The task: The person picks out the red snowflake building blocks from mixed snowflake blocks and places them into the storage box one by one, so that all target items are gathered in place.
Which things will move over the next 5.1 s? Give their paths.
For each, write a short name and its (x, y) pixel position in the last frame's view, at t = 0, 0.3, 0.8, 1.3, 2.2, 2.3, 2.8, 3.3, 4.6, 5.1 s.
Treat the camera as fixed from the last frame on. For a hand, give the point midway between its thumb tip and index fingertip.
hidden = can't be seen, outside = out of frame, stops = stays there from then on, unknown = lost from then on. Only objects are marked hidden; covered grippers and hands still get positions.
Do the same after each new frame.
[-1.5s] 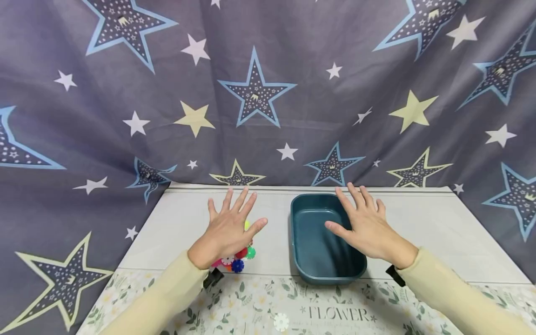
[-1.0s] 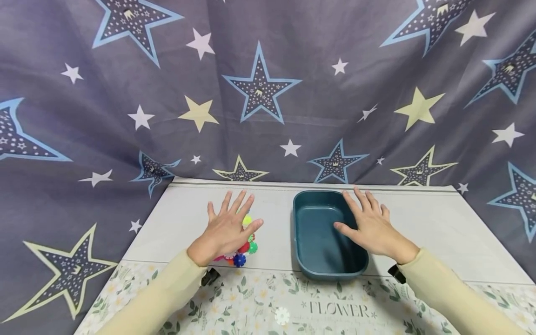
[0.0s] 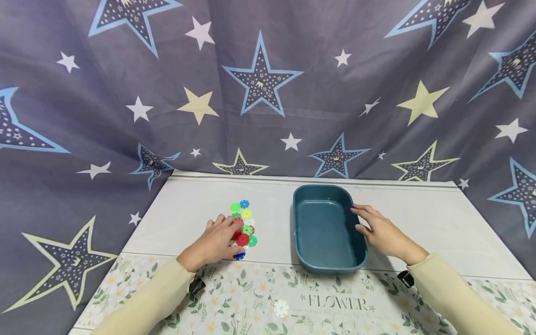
red snowflake block: (242, 240) (242, 240) (242, 239) (242, 235) (295, 203) (299, 202) (314, 202) (322, 204) stops
left hand: (239, 239) (240, 241) (240, 238) (240, 235) (292, 203) (295, 203) (308, 203) (317, 206) (311, 200) (282, 197)

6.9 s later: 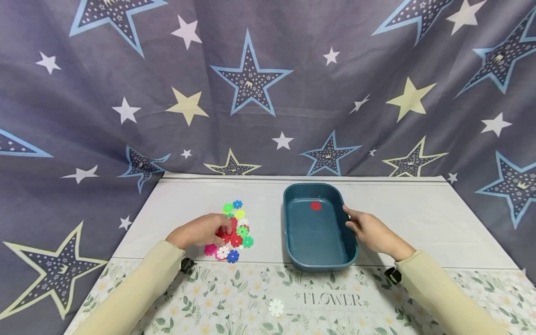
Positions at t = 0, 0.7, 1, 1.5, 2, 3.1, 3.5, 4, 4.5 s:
left hand: (222, 240) (224, 240) (221, 239) (224, 240) (224, 237) (225, 228) (226, 233) (229, 229) (234, 228)

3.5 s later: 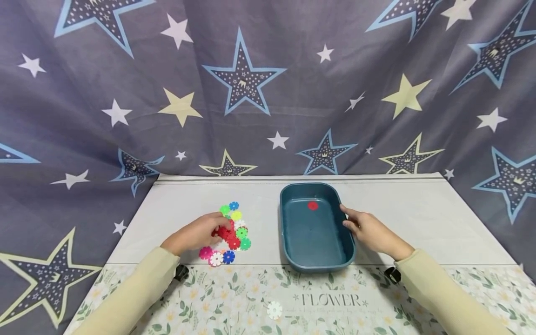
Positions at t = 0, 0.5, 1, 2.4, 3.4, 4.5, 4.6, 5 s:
red snowflake block: (224, 233) (227, 229) (231, 229) (290, 203) (316, 201) (309, 222) (309, 223) (314, 220)
left hand: (222, 235) (226, 231) (230, 230) (288, 204) (313, 202) (304, 224) stops

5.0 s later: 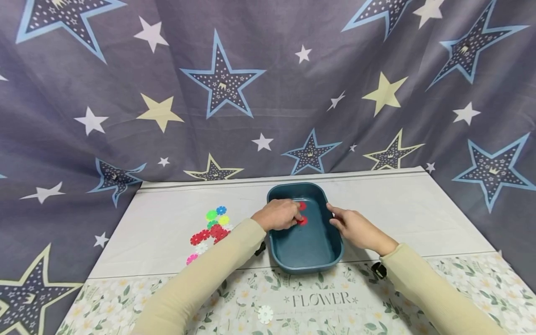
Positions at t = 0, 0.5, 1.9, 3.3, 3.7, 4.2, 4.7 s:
red snowflake block: hidden hidden hidden (220, 242) (220, 240) (232, 226) (248, 209)
left hand: (294, 222) (294, 216) (228, 243) (218, 246) (217, 248) (229, 226) (245, 211)

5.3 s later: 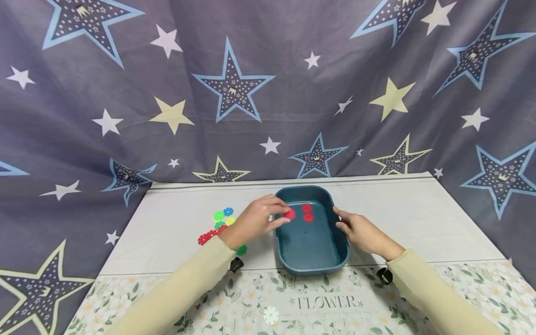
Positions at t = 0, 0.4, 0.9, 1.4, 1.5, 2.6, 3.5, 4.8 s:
red snowflake block: (289, 214) (304, 231) (307, 235) (309, 233) (312, 231) (312, 227) stops
left hand: (285, 216) (300, 234) (303, 238) (302, 235) (303, 233) (304, 224) (238, 224) (225, 232)

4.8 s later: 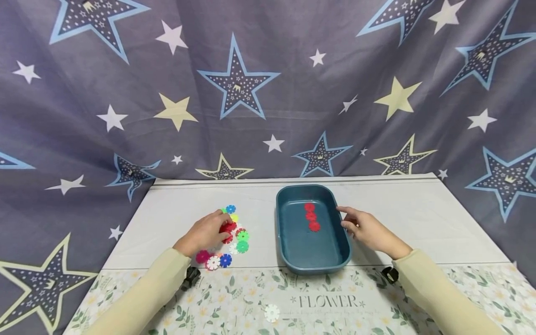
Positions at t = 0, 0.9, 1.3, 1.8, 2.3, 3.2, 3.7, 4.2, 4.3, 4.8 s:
red snowflake block: (229, 227) (238, 220) (256, 217) (284, 220) (304, 233) (311, 246) (315, 242) stops
left hand: (227, 229) (236, 221) (254, 218) (282, 222) (300, 236) (304, 247) (305, 242) (309, 232) (304, 229) (265, 219)

